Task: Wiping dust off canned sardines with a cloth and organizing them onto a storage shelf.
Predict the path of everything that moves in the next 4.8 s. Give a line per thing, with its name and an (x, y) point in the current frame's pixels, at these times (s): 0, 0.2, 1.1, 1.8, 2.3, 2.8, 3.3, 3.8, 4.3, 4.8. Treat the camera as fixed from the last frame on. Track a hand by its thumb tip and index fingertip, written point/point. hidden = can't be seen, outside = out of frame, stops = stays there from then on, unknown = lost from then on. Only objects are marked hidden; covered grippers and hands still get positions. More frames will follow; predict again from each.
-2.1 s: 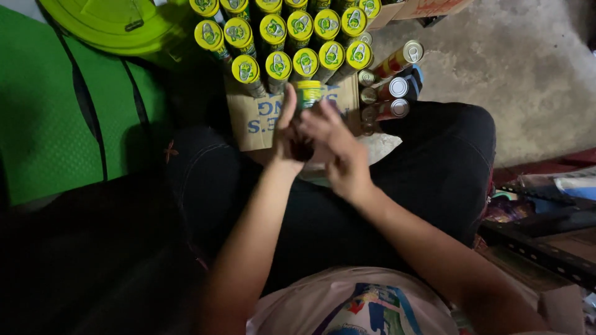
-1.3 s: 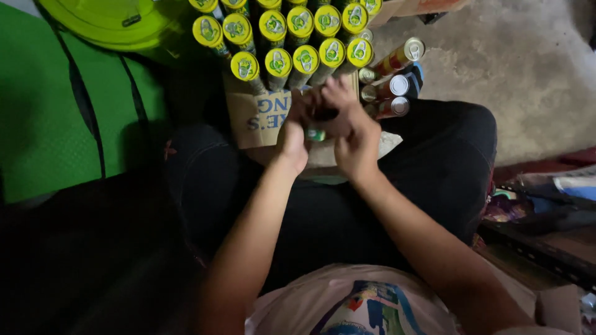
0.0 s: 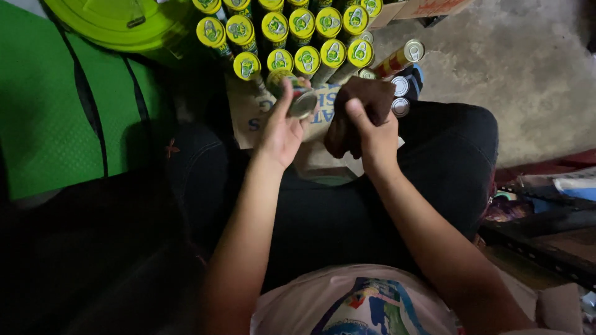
brown cloth: (359, 112) (332, 123) (330, 127) (363, 111) (334, 125) (332, 127) (331, 134) (337, 117) (346, 106) (353, 115)
green sardine can with yellow lid: (292, 94) (299, 95) (302, 100) (303, 99) (316, 108) (321, 111) (325, 114) (325, 114) (325, 114) (322, 110)
left hand: (275, 85)/(298, 81) (296, 93)/(314, 88) (299, 98)/(322, 95) (318, 110)/(306, 78) (322, 107)/(323, 90) (332, 128)/(333, 101) (333, 127)/(330, 102) (333, 122)/(333, 93) (332, 122)/(334, 90) (332, 119)/(321, 85)
right hand: (355, 102)/(352, 91) (326, 128)/(335, 111) (325, 140)/(328, 121) (360, 103)/(358, 96) (323, 134)/(329, 126) (340, 125)/(329, 105) (335, 139)/(328, 116) (341, 128)/(340, 106) (343, 125)/(351, 103) (349, 113)/(351, 98)

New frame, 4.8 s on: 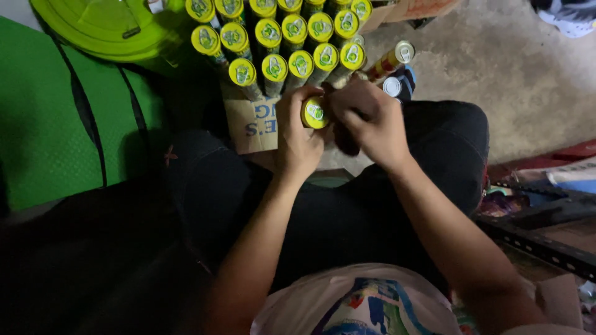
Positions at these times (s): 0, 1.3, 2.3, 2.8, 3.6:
brown cloth: (345, 116) (356, 112) hidden hidden hidden
green sardine can with yellow lid: (315, 113) (329, 98) hidden hidden hidden

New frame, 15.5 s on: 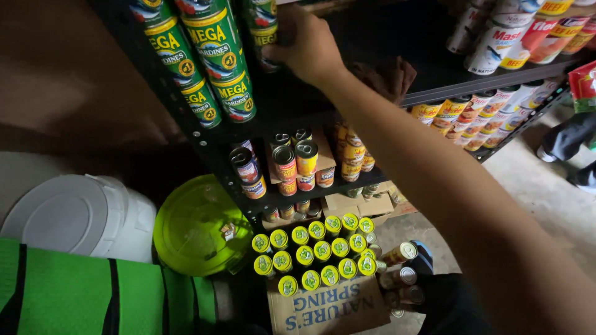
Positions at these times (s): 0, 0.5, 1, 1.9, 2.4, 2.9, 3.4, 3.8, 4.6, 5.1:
brown cloth: (384, 80) (384, 80) (384, 80) (353, 69) (422, 169) (426, 267) (423, 281) (404, 302) (366, 301) (370, 283)
green sardine can with yellow lid: (288, 287) (288, 287) (288, 287) (288, 287) (288, 287) (288, 287) (307, 282) (299, 282) (344, 300) (370, 311)
stack of green sardine cans: (265, 33) (256, 37) (256, 39) (253, 22) hidden hidden hidden hidden hidden hidden
right hand: (266, 54)/(275, 18) (259, 61)/(267, 27) (257, 60)/(266, 27) (322, 42)/(323, 32) (421, 204)/(410, 185) (458, 285)/(447, 279) (445, 279)/(423, 271) (415, 300)/(406, 299) outside/(366, 302) (383, 316)/(374, 287)

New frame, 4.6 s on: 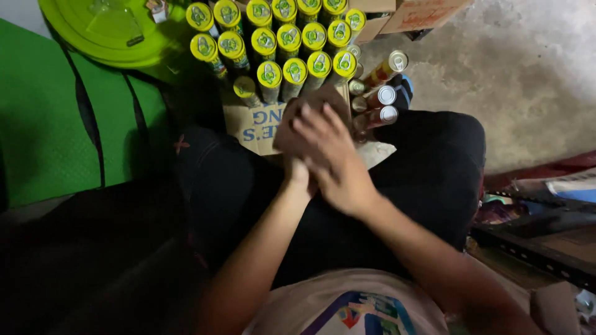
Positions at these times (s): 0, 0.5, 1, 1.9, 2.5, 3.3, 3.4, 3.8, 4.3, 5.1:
brown cloth: (307, 121) (317, 102) (316, 114) (303, 106) (279, 129) (292, 110) (286, 123) (296, 111) (375, 95) (326, 117)
green sardine can with yellow lid: (283, 119) (313, 134) hidden hidden (267, 104) (276, 97) (276, 95) (283, 91) (298, 98) (299, 99)
left hand: (300, 129)/(309, 114) (297, 119)/(310, 111) (284, 117)/(309, 106) (291, 109)/(302, 96) (271, 104)/(286, 97) (269, 100)/(291, 88) (257, 96)/(289, 89) (275, 96)/(302, 90) (278, 93)/(306, 89) (290, 96)/(315, 89)
right hand: (310, 155)/(301, 116) (321, 136)/(318, 101) (315, 142)/(320, 110) (311, 128)/(321, 91) (299, 149)/(302, 116) (307, 132)/(315, 95) (305, 144)/(309, 103) (311, 143)/(312, 109) (371, 104)/(370, 95) (341, 131)/(326, 109)

